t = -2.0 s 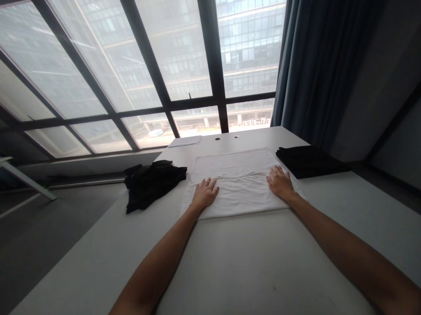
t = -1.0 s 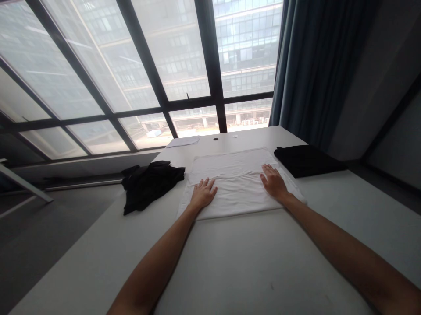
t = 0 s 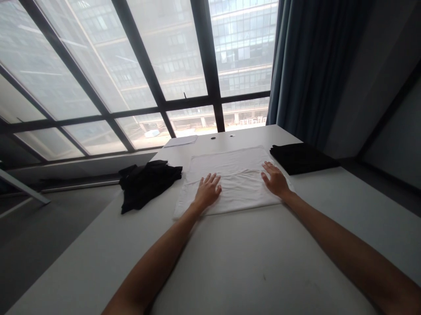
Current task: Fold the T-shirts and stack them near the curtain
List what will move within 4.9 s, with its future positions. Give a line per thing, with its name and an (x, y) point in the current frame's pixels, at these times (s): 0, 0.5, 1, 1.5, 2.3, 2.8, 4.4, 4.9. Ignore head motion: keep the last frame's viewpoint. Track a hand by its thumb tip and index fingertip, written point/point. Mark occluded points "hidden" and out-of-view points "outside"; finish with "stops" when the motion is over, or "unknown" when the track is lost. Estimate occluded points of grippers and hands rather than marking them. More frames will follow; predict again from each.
white T-shirt: (234, 180) (234, 180) (234, 180) (234, 180) (234, 180) (234, 180) (236, 233) (238, 233)
right hand: (262, 173)/(260, 165) (258, 181)/(258, 175) (258, 182)/(257, 175) (258, 182)/(257, 176) (261, 178)/(258, 174) (272, 184)/(268, 178) unknown

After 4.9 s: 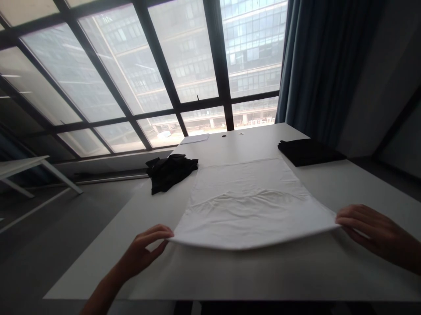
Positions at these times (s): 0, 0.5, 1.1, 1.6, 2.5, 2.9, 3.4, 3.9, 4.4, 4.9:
white T-shirt: (247, 206) (248, 181) (243, 172) (242, 171) stops

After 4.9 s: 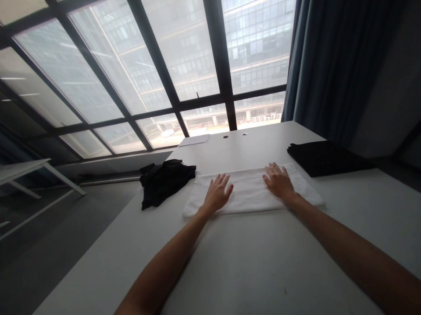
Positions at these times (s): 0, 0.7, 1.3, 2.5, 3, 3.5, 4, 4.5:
left hand: (232, 187)/(229, 177) (253, 179)/(250, 172) (223, 173)/(218, 168) (254, 180)/(249, 172) (254, 180)/(249, 172) (244, 173)/(241, 168) (212, 173)/(208, 169) (246, 175)/(242, 167)
right hand: (264, 177)/(264, 168) (271, 175)/(272, 168) (277, 171)/(280, 165) (270, 173)/(272, 165) (284, 167)/(286, 161) (278, 175)/(279, 169) stops

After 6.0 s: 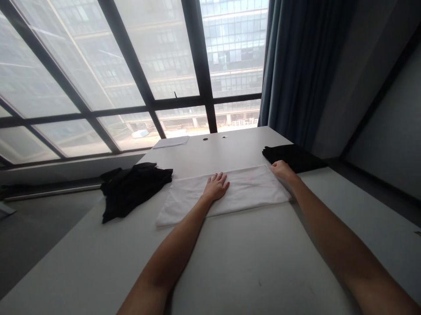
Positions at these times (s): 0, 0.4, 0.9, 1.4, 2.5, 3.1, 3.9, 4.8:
white T-shirt: (224, 193) (224, 194) (224, 195) (220, 193) (208, 191) (191, 200) stops
left hand: (229, 183)/(227, 175) (239, 185)/(237, 177) (240, 188)/(238, 179) (242, 179)/(243, 173) (226, 165)/(218, 154) (179, 197)/(178, 183) (176, 198)/(176, 187) (182, 194)/(186, 188)
right hand: (270, 168)/(270, 171) (268, 177)/(273, 178) (270, 179)/(274, 178) (259, 170)/(256, 165) (234, 199)/(234, 171) (228, 211)/(216, 194) (225, 213)/(210, 203) (222, 214)/(207, 208)

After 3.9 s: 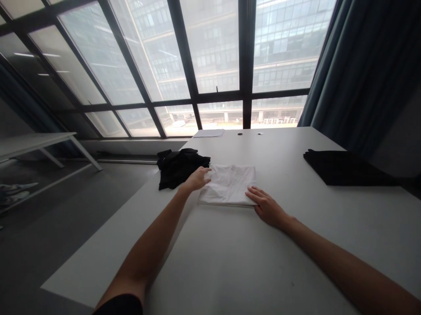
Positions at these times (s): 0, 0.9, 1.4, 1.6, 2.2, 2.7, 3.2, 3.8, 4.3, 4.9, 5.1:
left hand: (215, 181)/(214, 172) (221, 179)/(224, 175) (224, 174)/(223, 167) (224, 174)/(223, 167) (224, 175)/(223, 167) (224, 175)/(223, 167) (220, 171)/(217, 165) (213, 182)/(206, 180) (215, 180)/(209, 177) (226, 176)/(230, 162) (231, 179)/(235, 163)
right hand: (258, 206)/(245, 193) (255, 206)/(241, 197) (247, 203)/(241, 194) (237, 177)/(238, 168) (240, 173)/(244, 166) (237, 187)/(239, 178) (239, 187)/(240, 179) (242, 183)/(240, 177) (241, 183)/(238, 178) (229, 171)/(225, 172) (229, 170)/(228, 173)

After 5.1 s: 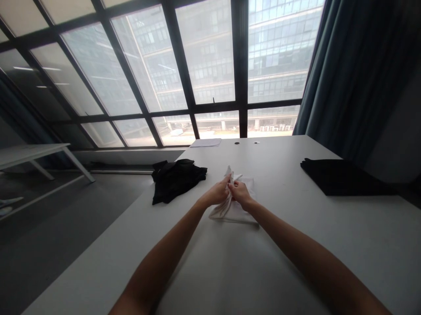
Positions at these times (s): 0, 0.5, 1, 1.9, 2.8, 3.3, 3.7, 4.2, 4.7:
white T-shirt: (233, 198) (234, 198) (244, 172) (271, 197) stops
left hand: (229, 192)/(233, 175) (220, 181)/(221, 173) (232, 181)/(241, 185) (242, 196)/(238, 180) (267, 185)/(265, 177) (255, 183)/(251, 176) (262, 188)/(261, 179) (276, 199)/(275, 188) (296, 221)/(298, 205)
right hand: (227, 183)/(226, 185) (233, 178)/(237, 168) (247, 150)/(247, 138) (289, 189)/(289, 180) (269, 181)/(269, 173) (272, 182)/(276, 175) (267, 188)/(268, 179) (277, 183)/(275, 177) (288, 176)/(284, 168)

